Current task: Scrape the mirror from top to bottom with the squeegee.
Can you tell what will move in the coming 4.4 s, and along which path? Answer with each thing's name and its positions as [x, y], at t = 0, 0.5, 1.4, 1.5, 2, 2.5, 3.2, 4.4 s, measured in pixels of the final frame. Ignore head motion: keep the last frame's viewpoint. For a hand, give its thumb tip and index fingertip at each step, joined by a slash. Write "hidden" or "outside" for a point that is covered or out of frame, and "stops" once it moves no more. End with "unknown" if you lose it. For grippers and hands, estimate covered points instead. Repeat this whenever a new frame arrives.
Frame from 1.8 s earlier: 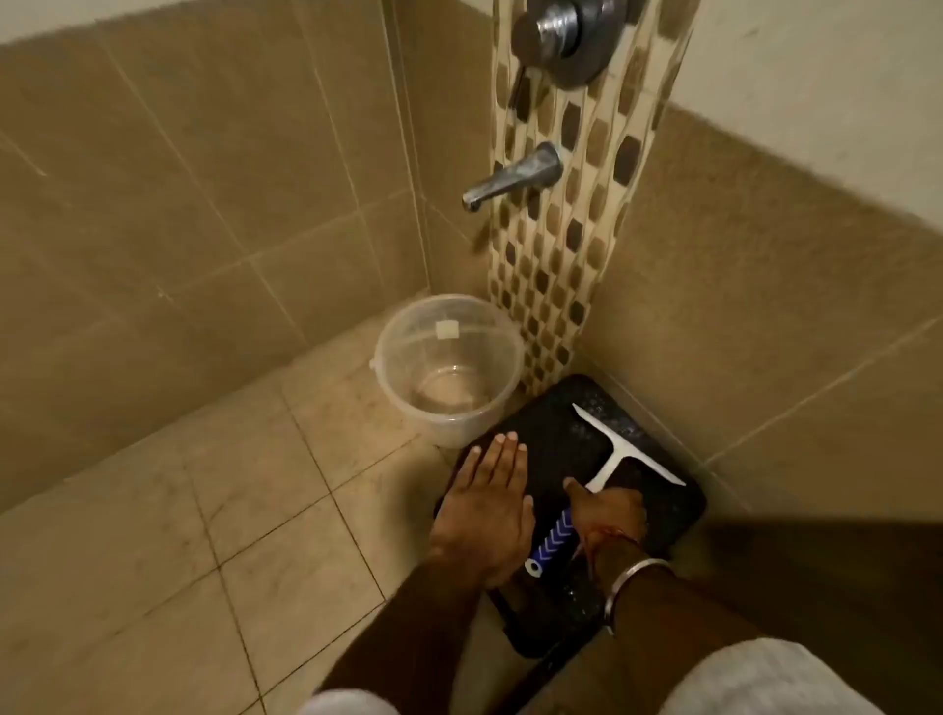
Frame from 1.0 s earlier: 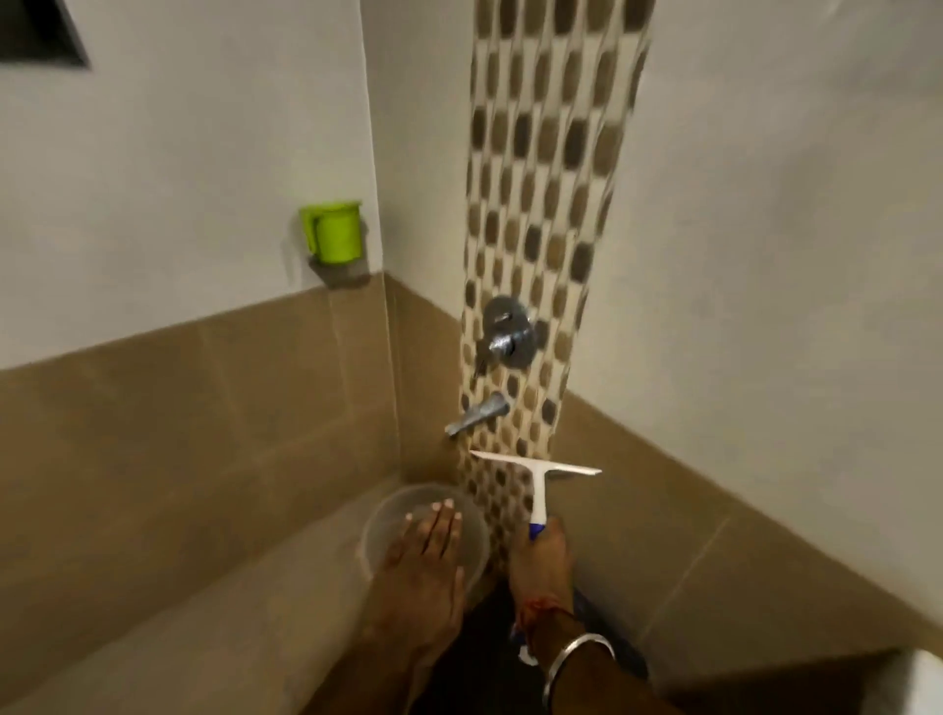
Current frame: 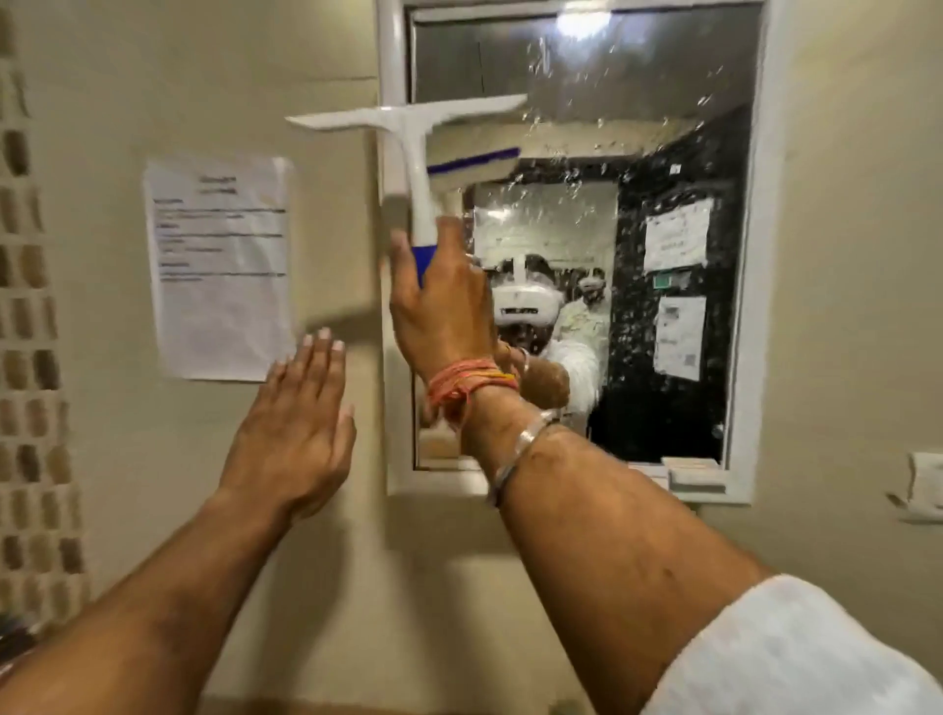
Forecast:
white squeegee with blue grip: [420, 192] [540, 168] [536, 308] [538, 213] [521, 232] [531, 509] [616, 132] [672, 110]
left hand: [344, 407]/[328, 349] [382, 379]/[366, 317] [414, 339]/[405, 277] [415, 339]/[406, 277] [417, 338]/[406, 272] [412, 339]/[405, 272] [417, 341]/[408, 272] [424, 344]/[413, 278]
right hand: [396, 228]/[420, 218] [533, 198]/[530, 204] [530, 333]/[522, 343] [526, 245]/[521, 257] [511, 258]/[518, 269] [508, 560]/[508, 536] [614, 154]/[607, 174] [668, 116]/[653, 143]

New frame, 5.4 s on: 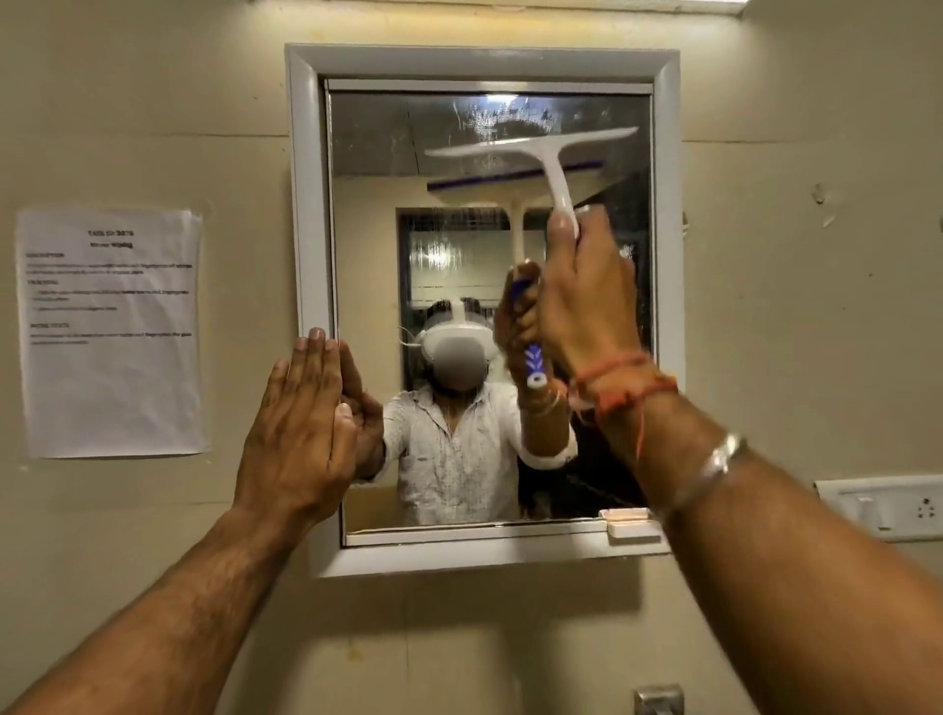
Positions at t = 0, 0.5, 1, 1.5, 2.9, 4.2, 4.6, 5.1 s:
white squeegee with blue grip: [560, 189] [541, 457] [602, 352] [583, 385] [590, 578] [621, 434] [719, 429] [452, 384]
right hand: [557, 210]/[547, 225] [550, 511]/[534, 499] [602, 381]/[581, 410] [581, 415]/[563, 441] [603, 632]/[599, 647] [679, 447]/[646, 417] [779, 429]/[788, 432] [488, 388]/[505, 380]

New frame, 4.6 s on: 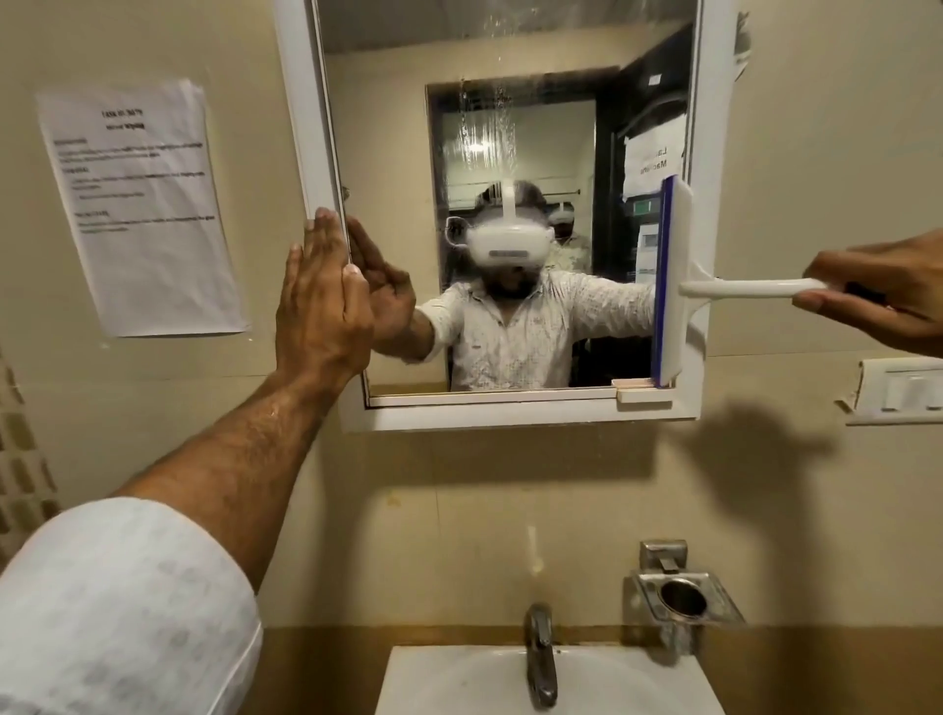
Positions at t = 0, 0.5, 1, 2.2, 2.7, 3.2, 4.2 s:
white squeegee with blue grip: [744, 289] [453, 246] [707, 206] [599, 82] [598, 106] [391, 2] outside
right hand: [810, 282]/[825, 289] [486, 245]/[511, 243] [763, 211]/[789, 231] [642, 83]/[672, 118] [656, 92]/[697, 118] outside/[469, 16] outside/[605, 17]

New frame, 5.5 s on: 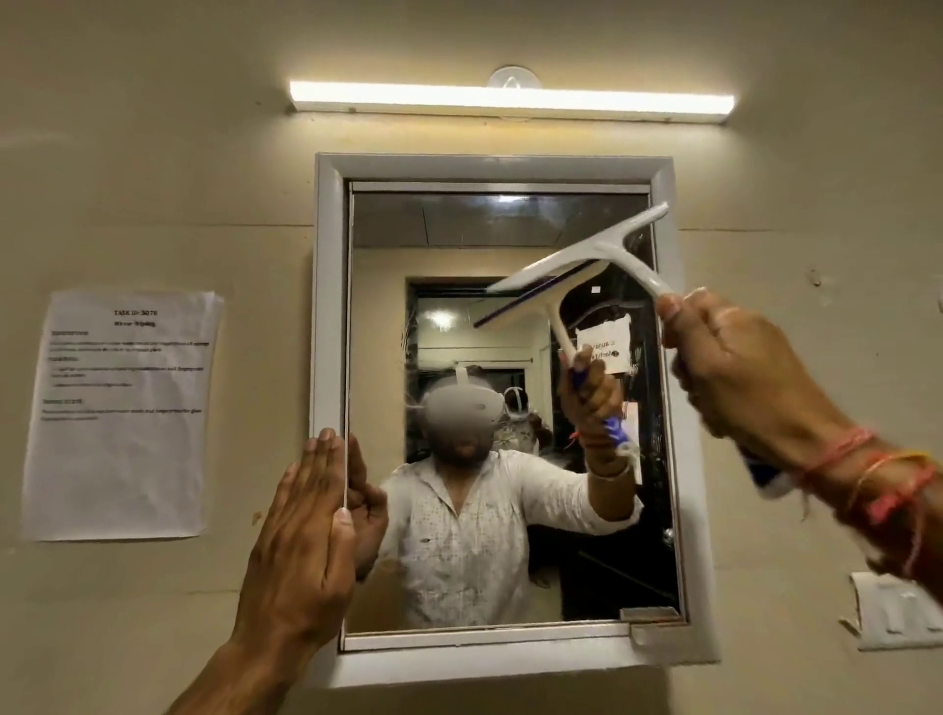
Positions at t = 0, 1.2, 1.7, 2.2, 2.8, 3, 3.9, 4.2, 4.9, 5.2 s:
white squeegee with blue grip: [632, 267] [601, 480] [582, 359] [522, 435] [496, 417] [450, 321] [467, 362] [428, 341] [442, 411] [430, 336]
left hand: [347, 508]/[342, 435] [345, 511]/[345, 438] [344, 515]/[337, 442] [341, 519]/[335, 442] [335, 522]/[332, 447] [328, 526]/[331, 447] stops
right hand: [662, 296]/[660, 342] [601, 528]/[581, 554] [586, 389]/[567, 420] [519, 468]/[512, 493] [496, 448]/[474, 493] [447, 329]/[436, 363] [461, 380]/[442, 419] [422, 355]/[412, 396] [438, 433]/[417, 474] [424, 348]/[412, 385]

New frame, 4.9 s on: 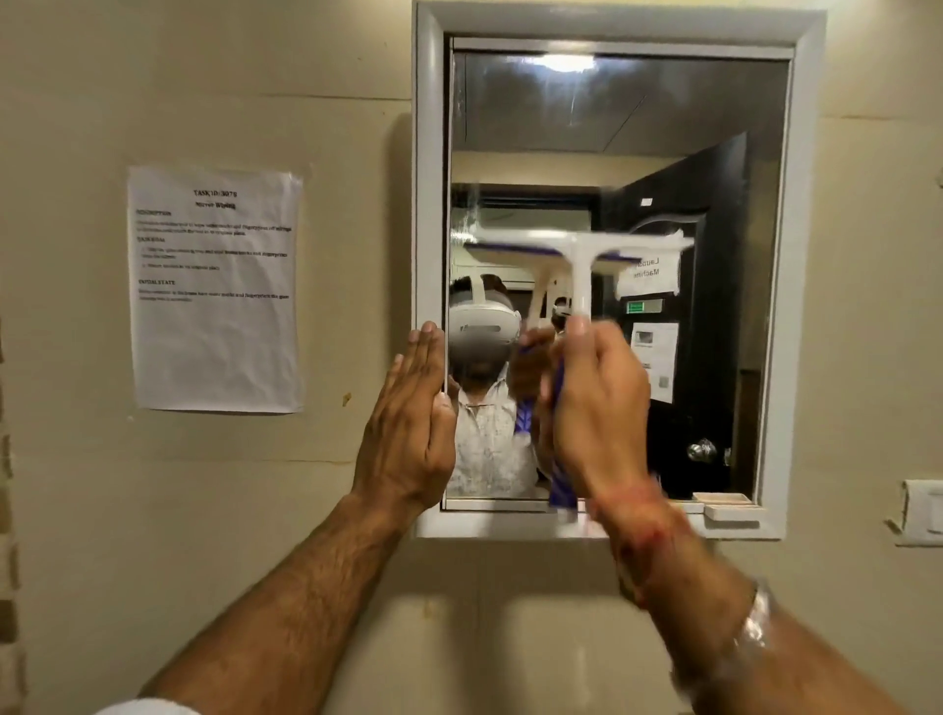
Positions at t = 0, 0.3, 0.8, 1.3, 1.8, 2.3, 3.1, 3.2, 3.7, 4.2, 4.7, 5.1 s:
white squeegee with blue grip: [581, 288] [558, 214] [565, 512] [596, 263] [597, 372] [661, 386] [666, 453] [667, 500] [575, 229] [631, 194] [742, 247] [571, 196]
right hand: [575, 309]/[549, 349] [551, 227]/[534, 266] [580, 575]/[572, 590] [594, 284]/[574, 334] [604, 402]/[579, 442] [666, 412]/[632, 462] [689, 483]/[648, 530] [683, 541]/[649, 586] [605, 227]/[653, 265] [663, 191]/[693, 236] [805, 244]/[822, 293] [598, 181]/[656, 209]

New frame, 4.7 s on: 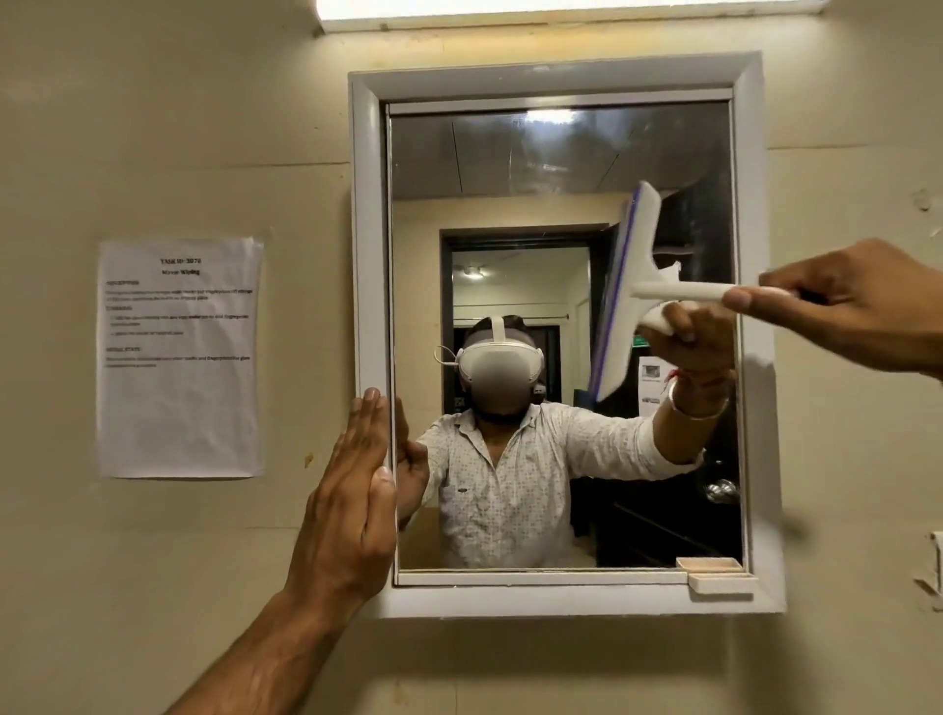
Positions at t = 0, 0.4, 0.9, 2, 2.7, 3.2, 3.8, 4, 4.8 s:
white squeegee with blue grip: [682, 292] [495, 249] [732, 238] [660, 298] [644, 222] [676, 576] [665, 462] [674, 593] [471, 501]
right hand: [740, 288]/[776, 336] [519, 234]/[588, 257] [769, 240]/[808, 311] [663, 314]/[631, 357] [655, 235]/[641, 277] [679, 624]/[654, 663] [672, 507]/[642, 544] [686, 661]/[650, 690] [505, 519]/[514, 484]

